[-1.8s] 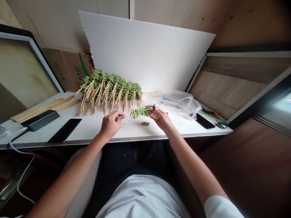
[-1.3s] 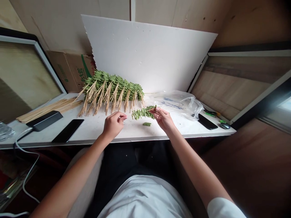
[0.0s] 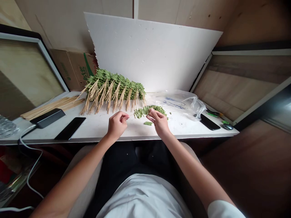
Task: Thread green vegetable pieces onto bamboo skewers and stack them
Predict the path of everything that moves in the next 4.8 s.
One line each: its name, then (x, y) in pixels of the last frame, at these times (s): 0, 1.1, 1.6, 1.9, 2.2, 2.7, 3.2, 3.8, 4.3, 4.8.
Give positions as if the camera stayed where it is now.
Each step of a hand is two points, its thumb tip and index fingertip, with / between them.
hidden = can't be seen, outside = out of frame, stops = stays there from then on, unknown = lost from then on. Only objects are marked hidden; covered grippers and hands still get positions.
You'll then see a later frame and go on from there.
right hand: (151, 110)/(150, 111) (157, 109)/(156, 109) (157, 108)/(156, 108) (157, 108)/(156, 108) (157, 108)/(156, 108) (155, 109)/(154, 110) (155, 109)/(153, 110) (155, 109)/(154, 108) (154, 109)/(152, 110) (152, 111)/(151, 111)

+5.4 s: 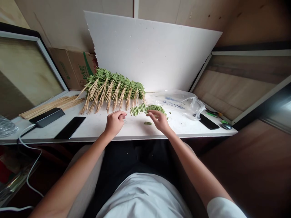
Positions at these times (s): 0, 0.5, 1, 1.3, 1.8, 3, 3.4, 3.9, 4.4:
bamboo skewer threaded with green vegetable pieces: (137, 110) (138, 111) (141, 112) (141, 113) (141, 113) stops
right hand: (149, 114)/(148, 113) (147, 121)/(147, 120) (157, 109)/(155, 110) (157, 108)/(155, 109) (156, 108)/(155, 109) (156, 109)/(155, 112) (155, 109)/(155, 113) (154, 109)/(152, 111) (153, 110)/(152, 112)

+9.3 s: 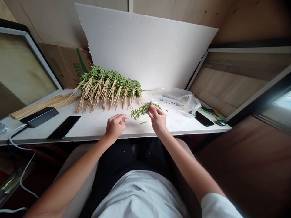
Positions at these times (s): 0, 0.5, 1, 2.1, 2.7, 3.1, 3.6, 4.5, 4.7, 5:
left hand: (120, 119)/(128, 119) (126, 117)/(129, 118) (127, 119)/(130, 123) (123, 116)/(126, 117) (124, 116)/(127, 117) stops

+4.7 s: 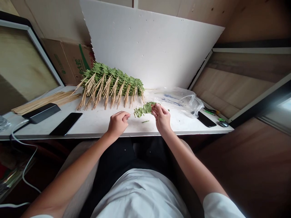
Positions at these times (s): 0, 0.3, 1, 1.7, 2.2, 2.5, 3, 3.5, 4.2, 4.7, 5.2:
bamboo skewer threaded with green vegetable pieces: (142, 111) (142, 112) (136, 105) (140, 109) stops
thin green vegetable piece: (145, 121) (145, 121) (150, 112) (155, 104) (155, 104) (155, 104) hidden hidden hidden hidden hidden
left hand: (124, 116)/(130, 117) (125, 117)/(131, 118) (121, 111)/(124, 112) (124, 114)/(127, 116) (125, 114)/(128, 116) (125, 114)/(128, 116) (124, 115)/(128, 117) (123, 114)/(127, 116) (122, 115)/(127, 116) (122, 116)/(128, 116) (123, 114)/(127, 114)
right hand: (156, 104)/(154, 105) (153, 106)/(152, 107) (147, 116)/(147, 117) (156, 105)/(154, 105) (155, 106)/(155, 105) (155, 106)/(155, 106) (155, 107)/(157, 106) (156, 105)/(155, 105) (154, 106)/(153, 106) (153, 106)/(153, 107) (155, 105)/(155, 104)

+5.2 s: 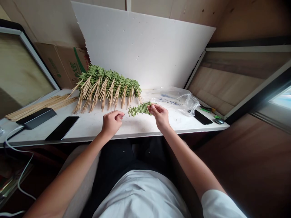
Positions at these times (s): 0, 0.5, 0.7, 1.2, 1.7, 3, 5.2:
bamboo skewer threaded with green vegetable pieces: (137, 110) (137, 109) (137, 109) (137, 109) (138, 110) (136, 112) (123, 96)
left hand: (119, 115)/(124, 115) (120, 114)/(124, 115) (120, 115)/(124, 115) (121, 115)/(125, 116) (120, 116)/(125, 117) (117, 118)/(123, 117) (107, 108)/(110, 108)
right hand: (151, 105)/(151, 105) (155, 102)/(154, 103) (153, 103)/(152, 103) (153, 104)/(152, 104) (153, 104)/(152, 104) (148, 109)/(148, 109) (142, 152)/(137, 159)

